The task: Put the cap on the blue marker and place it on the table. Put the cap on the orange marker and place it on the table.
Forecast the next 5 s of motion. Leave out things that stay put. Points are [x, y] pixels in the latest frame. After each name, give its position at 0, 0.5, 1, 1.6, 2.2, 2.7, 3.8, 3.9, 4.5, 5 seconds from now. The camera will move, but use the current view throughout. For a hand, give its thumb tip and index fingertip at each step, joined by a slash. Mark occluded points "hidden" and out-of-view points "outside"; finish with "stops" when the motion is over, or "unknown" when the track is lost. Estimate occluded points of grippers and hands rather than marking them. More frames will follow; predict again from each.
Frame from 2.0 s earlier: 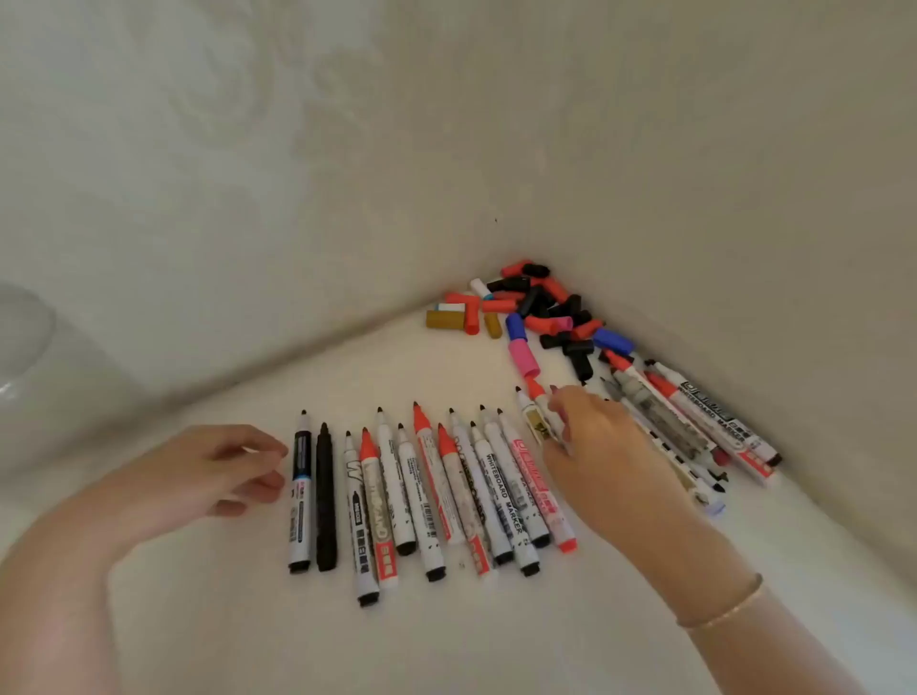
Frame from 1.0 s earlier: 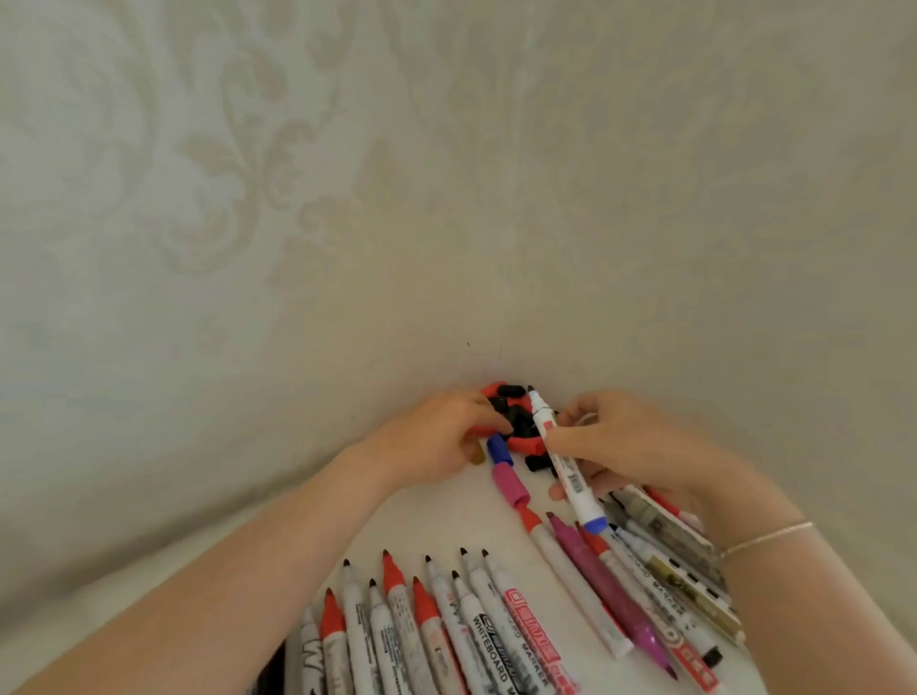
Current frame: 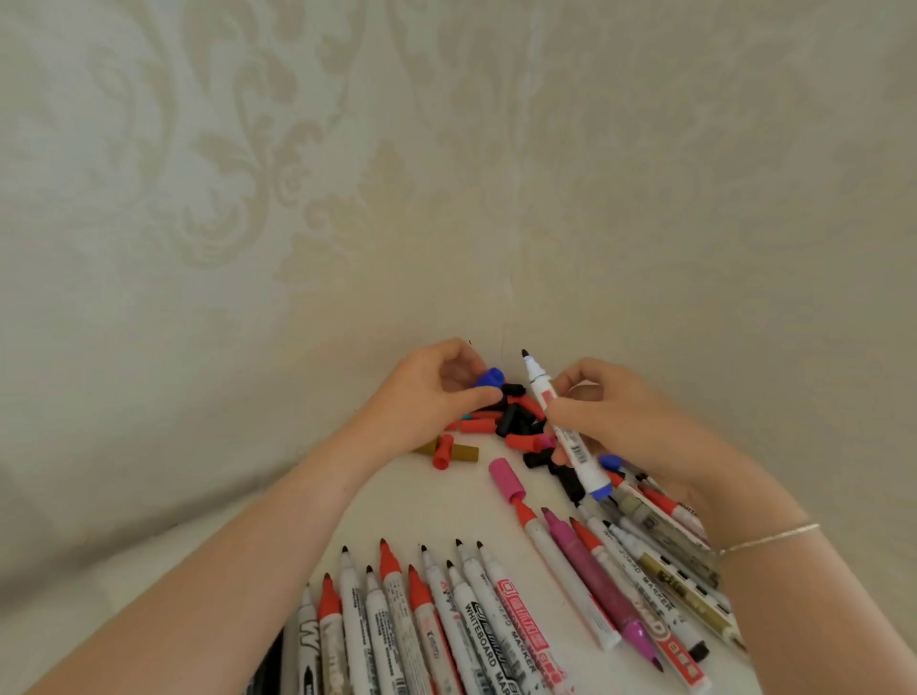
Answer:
white marker with blue end: [569, 433] [467, 424] hidden hidden [397, 387] [273, 522] [189, 551] stops
blue cap: [489, 380] [457, 404] [429, 380] [421, 378] [423, 349] [372, 491] hidden hidden hidden [354, 492]
white marker with orange tip: [639, 603] [639, 603] [639, 603] [639, 603] [639, 603] [639, 603] [612, 587] [601, 541] [454, 418] [437, 376]
large pink cap: [506, 480] [506, 480] [506, 480] [506, 480] [506, 480] [506, 480] [494, 485] [485, 489] [461, 487] [461, 487]
left hand: [495, 391]/[485, 381] [470, 429]/[476, 399] [458, 394]/[472, 396] [484, 359]/[461, 394] [472, 349]/[445, 338] [365, 502]/[374, 479] [479, 495]/[489, 472] [481, 485]/[493, 478] [458, 386]/[476, 400] [446, 368]/[464, 390]
right hand: [542, 412]/[545, 405] [519, 441]/[515, 430] [470, 413]/[476, 401] [462, 406]/[465, 408] [450, 387]/[451, 380] [605, 494]/[581, 482] [591, 559]/[620, 552] [575, 532]/[602, 534] [539, 431]/[521, 411] [518, 382]/[511, 372]

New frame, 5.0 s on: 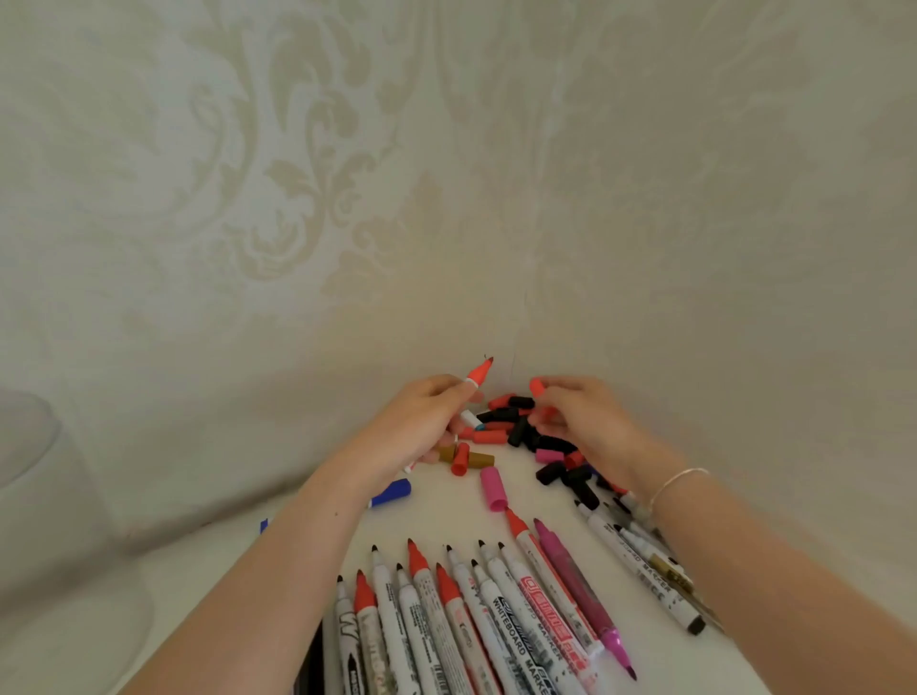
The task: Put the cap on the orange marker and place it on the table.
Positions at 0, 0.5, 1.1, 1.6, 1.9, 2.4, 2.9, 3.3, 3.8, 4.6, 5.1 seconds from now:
white marker with orange tip: [467, 385] [481, 393] [457, 396] [472, 397] [438, 446] [388, 516] [370, 533] stops
orange cap: [537, 387] [519, 362] [493, 375] [494, 382] [477, 435] [439, 500] [431, 514] stops
white marker with orange tip: [553, 583] [553, 583] [553, 583] [553, 583] [553, 583] [552, 588] [457, 397] [419, 365] [425, 369] [437, 378] [436, 378]
orange cap: [460, 459] [460, 459] [460, 459] [460, 459] [460, 459] [460, 459] [460, 459] [460, 460] [467, 456] [482, 357] [462, 366]
left hand: [473, 379]/[488, 399] [481, 386]/[496, 403] [489, 371]/[502, 386] [496, 378]/[504, 401] [478, 436]/[463, 463] [422, 518]/[416, 493] [482, 410]/[492, 410] [432, 354]/[443, 384] [435, 363]/[446, 391] [451, 370]/[458, 393] [460, 362]/[469, 377]
right hand: [535, 394]/[526, 385] [517, 361]/[522, 347] [501, 354]/[495, 353] [498, 362]/[498, 365] [504, 411]/[509, 420] [511, 533]/[512, 504] [476, 362]/[512, 363] [476, 454]/[458, 452] [472, 443]/[455, 433] [490, 355]/[480, 346] [467, 347]/[456, 348]

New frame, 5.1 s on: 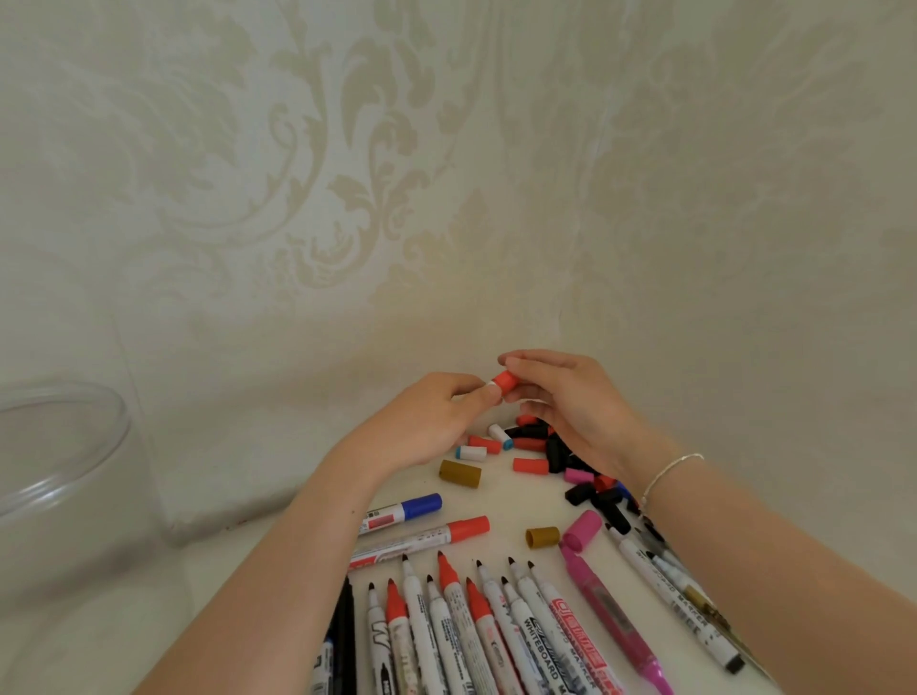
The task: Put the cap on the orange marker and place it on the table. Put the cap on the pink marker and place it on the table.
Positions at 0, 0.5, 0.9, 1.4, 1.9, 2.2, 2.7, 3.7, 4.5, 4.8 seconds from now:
white marker with orange tip: [484, 393] [496, 396] [465, 464] [432, 536] [431, 519] [430, 504] stops
orange cap: [504, 381] [522, 381] [522, 411] [491, 494] [467, 501] [464, 490] stops
pink double-ended marker: [613, 618] [613, 618] [613, 618] [634, 638] [604, 519] [569, 447] [512, 439] [493, 426] [507, 392] [464, 376]
large pink cap: [582, 530] [582, 530] [582, 530] [582, 530] [582, 530] [582, 530] [577, 530] [534, 369] [521, 370] [481, 313]
left hand: [501, 377]/[507, 393] [524, 375]/[529, 386] [514, 405]/[511, 434] [474, 520]/[453, 505] [438, 507]/[442, 477] [577, 459]/[561, 419] [532, 412]/[545, 423] [524, 395]/[536, 415] [526, 379]/[531, 383] [483, 332]/[491, 344]
right hand: [507, 363]/[495, 363] [524, 358]/[511, 359] [522, 388]/[506, 408] [587, 584]/[591, 550] [572, 501]/[593, 474] [546, 433]/[593, 412] [582, 522]/[560, 503] [535, 361]/[526, 348] [531, 341]/[510, 366] [573, 439]/[561, 444]

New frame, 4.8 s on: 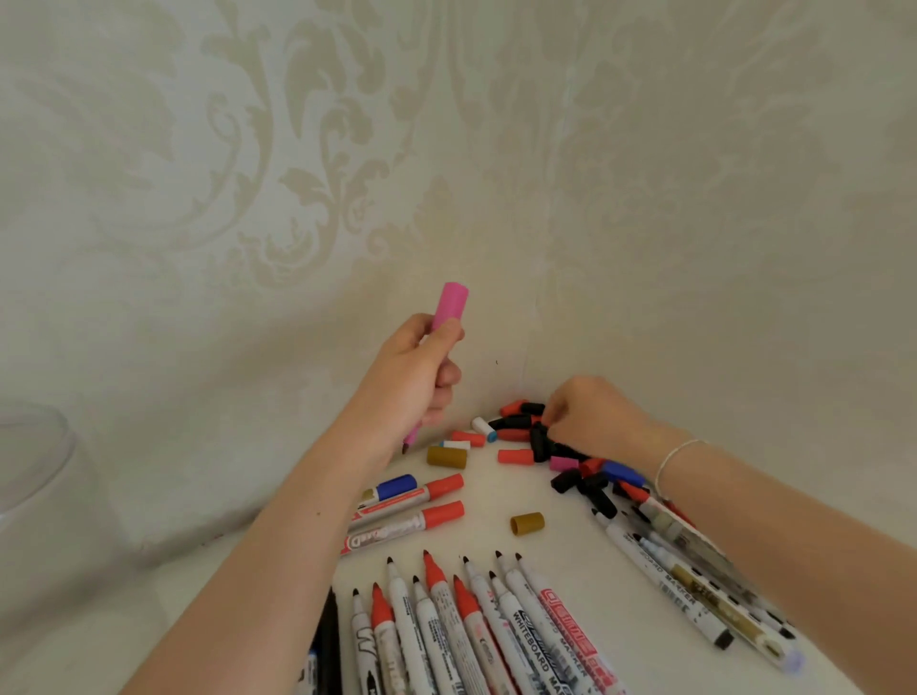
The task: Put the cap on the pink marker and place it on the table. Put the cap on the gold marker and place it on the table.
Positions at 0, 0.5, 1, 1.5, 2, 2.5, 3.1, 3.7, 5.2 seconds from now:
pink double-ended marker: [431, 370] [447, 344] [423, 330] [464, 338] [494, 359] [508, 366] [467, 426] [400, 469] hidden
large pink cap: [450, 304] [442, 270] [363, 310] [401, 322] hidden hidden hidden hidden hidden
small pink cap: [563, 464] [546, 414] [527, 355] [522, 352] [533, 342] [541, 352] [509, 421] [427, 461] [429, 469]
small gold cap: [527, 523] [527, 523] [527, 523] [527, 523] [527, 523] [527, 523] [527, 523] [527, 523] [476, 514]
left hand: [454, 323]/[464, 336] [454, 297]/[487, 309] [411, 312]/[420, 317] [455, 324]/[455, 327] [503, 352]/[510, 343] [518, 361]/[526, 354] [465, 439]/[465, 425] [362, 450]/[369, 439] [435, 504]/[445, 506]
right hand: [555, 426]/[544, 432] [536, 420]/[519, 415] [537, 350]/[525, 348] [520, 348]/[512, 343] [539, 311]/[547, 331] [547, 331]/[563, 340] [496, 406]/[499, 404] [523, 496]/[503, 496] [473, 503]/[471, 498]

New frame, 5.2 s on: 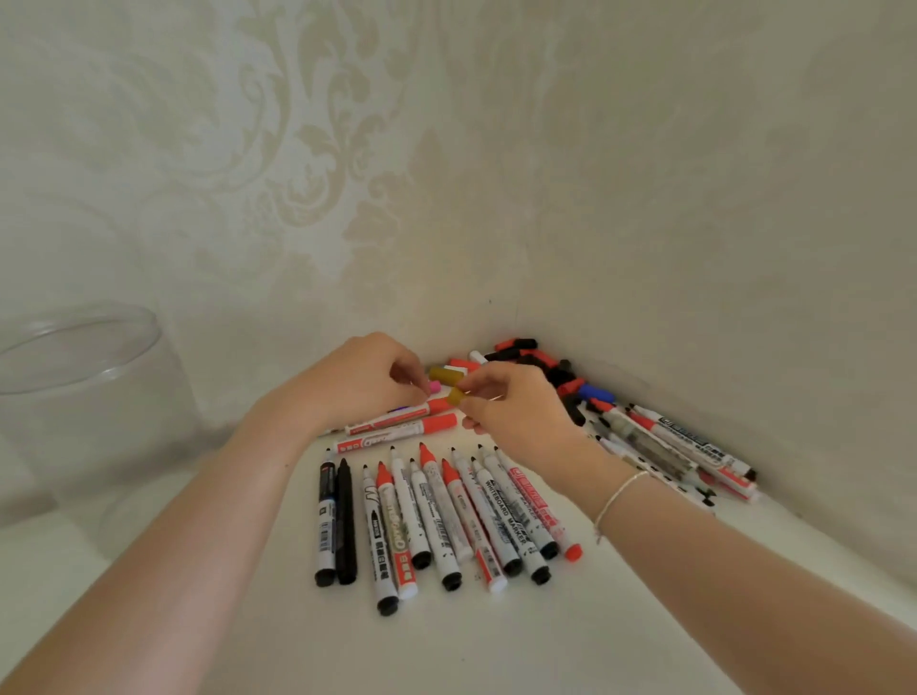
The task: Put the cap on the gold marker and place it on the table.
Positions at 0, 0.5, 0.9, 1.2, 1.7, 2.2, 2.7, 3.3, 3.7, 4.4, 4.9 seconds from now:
gold double-ended marker with gray barrel: hidden [662, 447] [677, 455] [639, 420] [493, 329] [442, 312] [424, 346] [398, 332] [398, 316] [354, 272] [353, 268]
small gold cap: [456, 397] [630, 355] [648, 366] [655, 347] [571, 314] [494, 292] [451, 301] [392, 273] [374, 262] [313, 246] [308, 247]
large gold cap: [446, 375] [446, 375] [446, 375] [446, 375] [446, 375] [446, 375] [446, 375] [446, 375] [423, 375] [442, 317] [439, 309]
left hand: [427, 395]/[434, 396] [600, 418]/[628, 414] [626, 445]/[667, 447] [625, 415]/[644, 399] [474, 352]/[482, 330] [446, 334]/[454, 315] [456, 269]/[474, 301] [400, 257]/[410, 269] [365, 227]/[386, 255] [294, 218]/[326, 236] [289, 221]/[321, 234]
right hand: [457, 395]/[454, 390] [646, 355]/[628, 347] [662, 365]/[651, 353] [668, 345]/[661, 333] [584, 307]/[577, 294] [497, 281]/[503, 272] [448, 273]/[442, 284] [447, 369]/[458, 371] [449, 368]/[445, 364] [443, 320]/[450, 315] [439, 315]/[446, 306]

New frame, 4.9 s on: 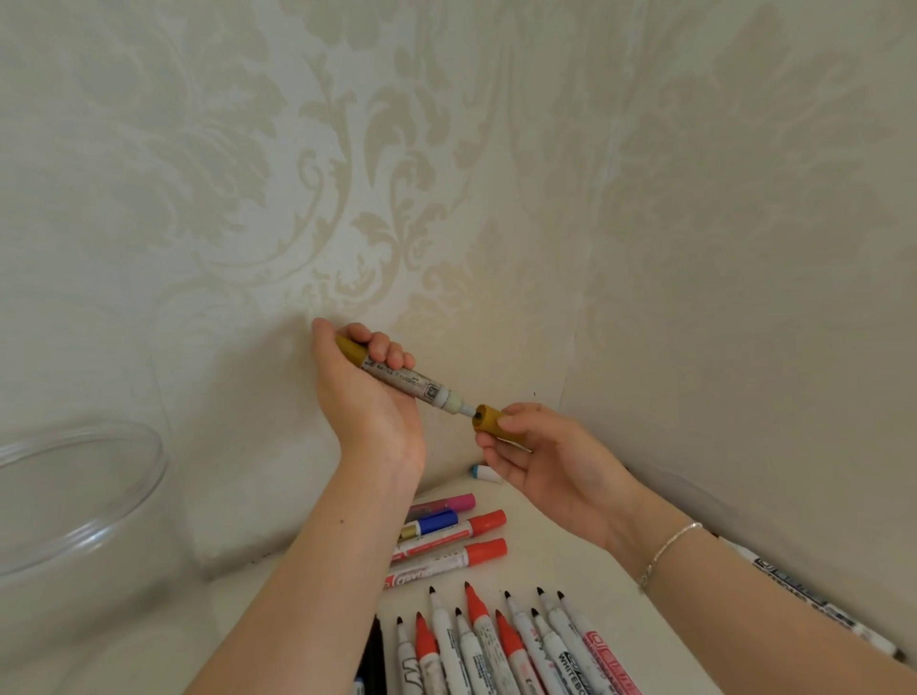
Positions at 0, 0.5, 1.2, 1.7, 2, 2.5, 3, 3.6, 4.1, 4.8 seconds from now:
gold double-ended marker with gray barrel: [405, 380] [408, 376] [411, 377] [501, 392] [506, 413] [507, 396] [496, 407] [479, 474] [417, 509] [410, 528]
small gold cap: [351, 348] [353, 342] [357, 344] hidden hidden hidden hidden hidden [375, 516] hidden
large gold cap: [497, 423] [496, 414] [480, 414] [553, 394] [540, 385] [525, 373] [531, 395] [516, 480] [480, 495] [466, 507]
left hand: [331, 317]/[369, 337] [330, 309]/[373, 331] [348, 314]/[378, 334] [491, 363]/[495, 389] [508, 418]/[506, 433] [530, 380]/[524, 414] [532, 403]/[519, 426] [507, 494]/[493, 491] [477, 507]/[466, 501] [448, 524]/[451, 496]
right hand: [495, 427]/[503, 417] [499, 410]/[487, 409] [480, 413]/[475, 410] [544, 372]/[533, 376] [554, 348]/[523, 360] [535, 328]/[511, 351] [530, 366]/[537, 395] [504, 452]/[511, 485] [490, 492]/[492, 492] [507, 643]/[524, 620]

